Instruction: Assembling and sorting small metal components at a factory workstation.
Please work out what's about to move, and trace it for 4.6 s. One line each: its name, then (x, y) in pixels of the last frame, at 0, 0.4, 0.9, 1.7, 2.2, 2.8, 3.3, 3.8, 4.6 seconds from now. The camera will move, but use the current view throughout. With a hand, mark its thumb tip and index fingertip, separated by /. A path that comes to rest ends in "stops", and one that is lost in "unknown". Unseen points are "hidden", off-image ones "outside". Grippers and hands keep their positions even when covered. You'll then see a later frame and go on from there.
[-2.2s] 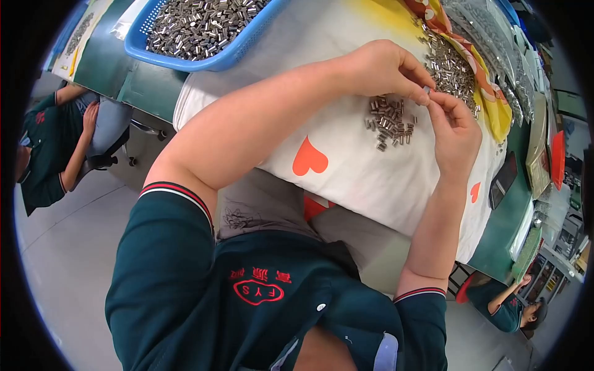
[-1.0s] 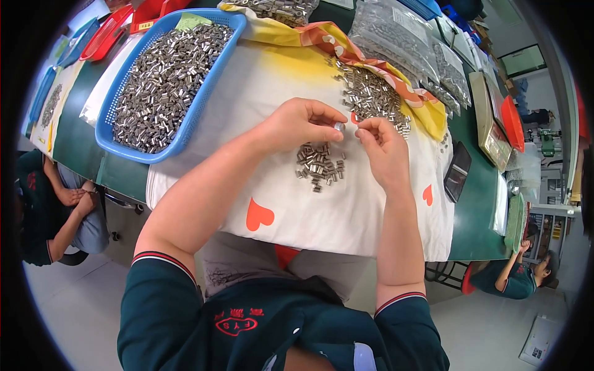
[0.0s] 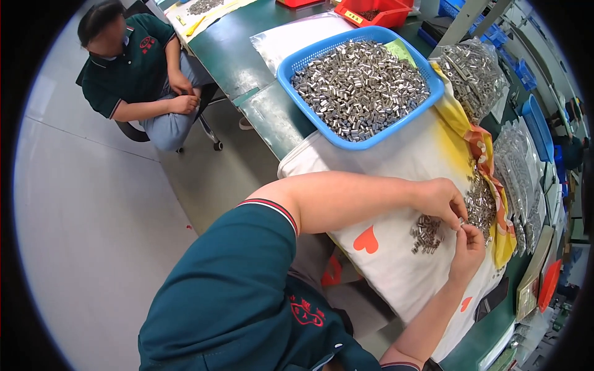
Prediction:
round metal ring gauge: (461, 223) (461, 220) (445, 218) (446, 221) (450, 220) (445, 222) (444, 219) (445, 221) (451, 219)
left hand: (454, 229)/(461, 219) (453, 228)/(459, 217) (441, 225)/(449, 216) (442, 226)/(448, 218) (445, 224)/(451, 216) (441, 225)/(447, 218) (439, 224)/(447, 217) (441, 227)/(447, 220) (448, 224)/(453, 216)

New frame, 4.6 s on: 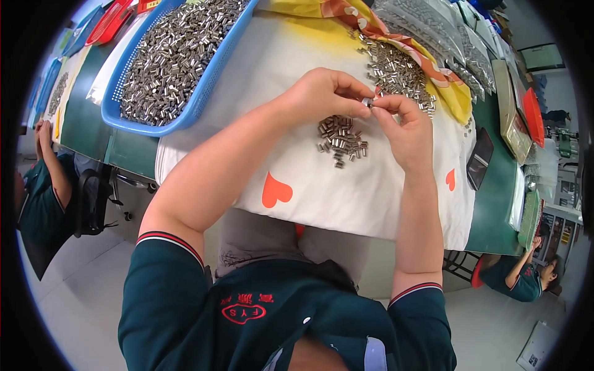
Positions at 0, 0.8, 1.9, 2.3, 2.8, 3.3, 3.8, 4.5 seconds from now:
round metal ring gauge: (367, 103) (364, 109) (364, 100) (364, 105) (362, 101) (365, 103) (367, 101) (359, 114)
left hand: (365, 111)/(368, 98) (361, 116)/(365, 104) (362, 108)/(364, 96) (362, 115)/(364, 102) (364, 110)/(367, 97) (363, 113)/(366, 99) (363, 108)/(369, 96) (356, 120)/(363, 110)
right hand: (376, 109)/(375, 103) (378, 113)/(376, 107) (374, 110)/(373, 105) (378, 110)/(377, 105) (383, 106)/(383, 99) (378, 108)/(378, 104) (380, 112)/(381, 105) (365, 120)/(373, 114)

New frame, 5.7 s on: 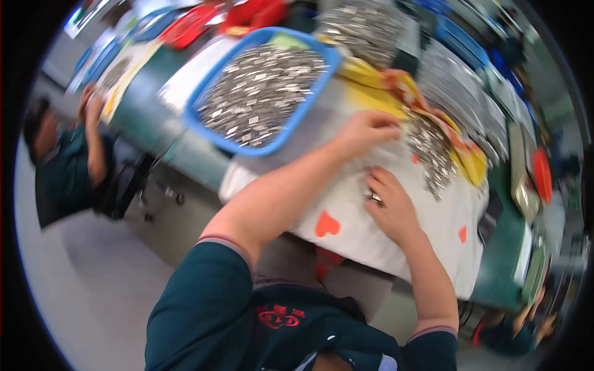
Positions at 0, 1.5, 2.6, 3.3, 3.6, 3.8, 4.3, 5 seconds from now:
small bunch of metal sleeves: (374, 197) (391, 213) (391, 213) (391, 213) (391, 213) (391, 213) (391, 213) (381, 225)
left hand: (396, 131)/(395, 122) (341, 204)/(344, 193) (333, 215)/(337, 205) (332, 216)/(335, 206) (329, 216)/(331, 208) (330, 214)/(332, 206) (319, 254)/(323, 249) (360, 252)/(367, 255)
right hand: (368, 203)/(370, 180) (381, 181)/(388, 184) (352, 140)/(354, 134) (319, 112)/(319, 112) (319, 116)/(318, 115) (330, 119)/(335, 116) (406, 181)/(410, 165) (378, 224)/(385, 217)

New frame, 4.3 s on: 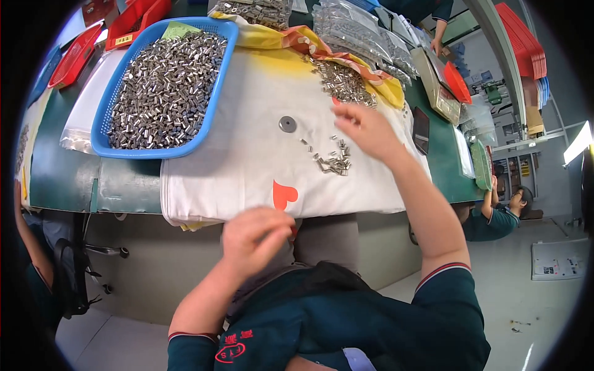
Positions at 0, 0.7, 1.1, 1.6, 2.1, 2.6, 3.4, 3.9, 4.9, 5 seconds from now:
small bunch of metal sleeves: (333, 160) (326, 171) (333, 194) (322, 221) (318, 221) (326, 219) (160, 61) hidden hidden hidden
left hand: (287, 226)/(288, 219) (317, 208)/(324, 207) (322, 199)/(339, 198) (326, 201)/(341, 205) (319, 206)/(332, 208) (321, 203)/(334, 208) (165, 45)/(165, 49) (303, 49)/(309, 34) (304, 37)/(304, 28) (307, 37)/(305, 23)
right hand: (333, 121)/(331, 106) (323, 173)/(327, 164) (329, 196)/(331, 187) (338, 218)/(335, 209) (311, 178)/(308, 165) (329, 245)/(326, 234) (368, 227)/(366, 221) (373, 88)/(375, 69) (386, 73)/(386, 62) (388, 75)/(389, 63)

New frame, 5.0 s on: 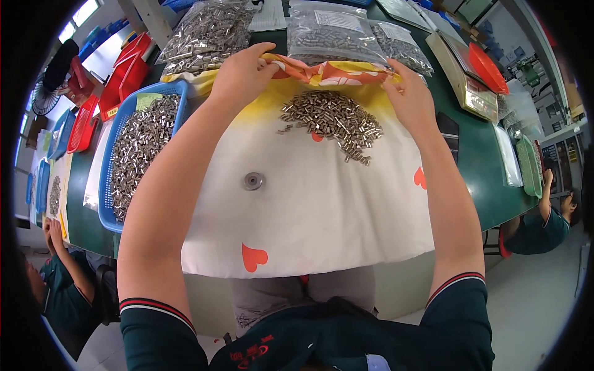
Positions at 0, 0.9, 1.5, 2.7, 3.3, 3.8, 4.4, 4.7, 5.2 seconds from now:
round metal ring gauge: (253, 181) (253, 181) (262, 176) (296, 149) (312, 160) (311, 165) (309, 161) stops
left hand: (273, 66)/(271, 49) (273, 155)/(273, 139) (261, 181)/(262, 172) (293, 152)/(300, 137) (309, 171)/(314, 150) (310, 172)/(316, 155) (307, 163)/(313, 151) stops
right hand: (390, 84)/(389, 68) (311, 127)/(325, 103) (321, 143)/(318, 139) (325, 168)/(320, 166) (326, 165)/(326, 159) (327, 169)/(325, 164) (330, 154)/(332, 149) (329, 153)/(331, 148) (334, 155)/(331, 151)

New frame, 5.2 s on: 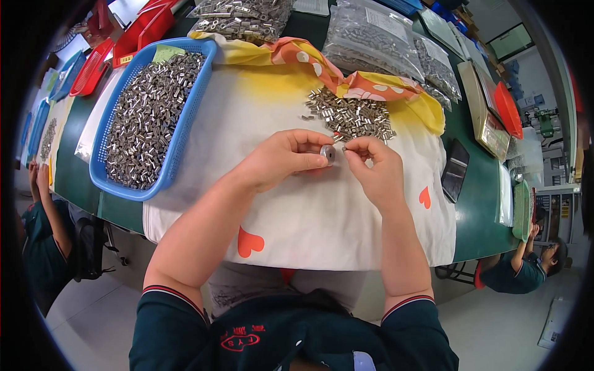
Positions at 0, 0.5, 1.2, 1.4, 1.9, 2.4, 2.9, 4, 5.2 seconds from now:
round metal ring gauge: (328, 154) (327, 158) (324, 171) (323, 170) (324, 159) (326, 164) (324, 166) (323, 157) (341, 196)
left hand: (323, 161)/(330, 146) (323, 167)/(328, 149) (323, 180)/(328, 164) (321, 181)/(329, 164) (321, 169)/(327, 152) (324, 172)/(329, 155) (325, 176)/(329, 159) (323, 166)/(324, 151) (334, 209)/(341, 189)
right hand: (350, 155)/(347, 151) (339, 164)/(338, 159) (366, 159)/(365, 154) (359, 161)/(358, 159) (343, 164)/(343, 159) (336, 171)/(336, 165) (338, 164)/(337, 156) (335, 164)/(336, 161) (349, 138)/(349, 134)

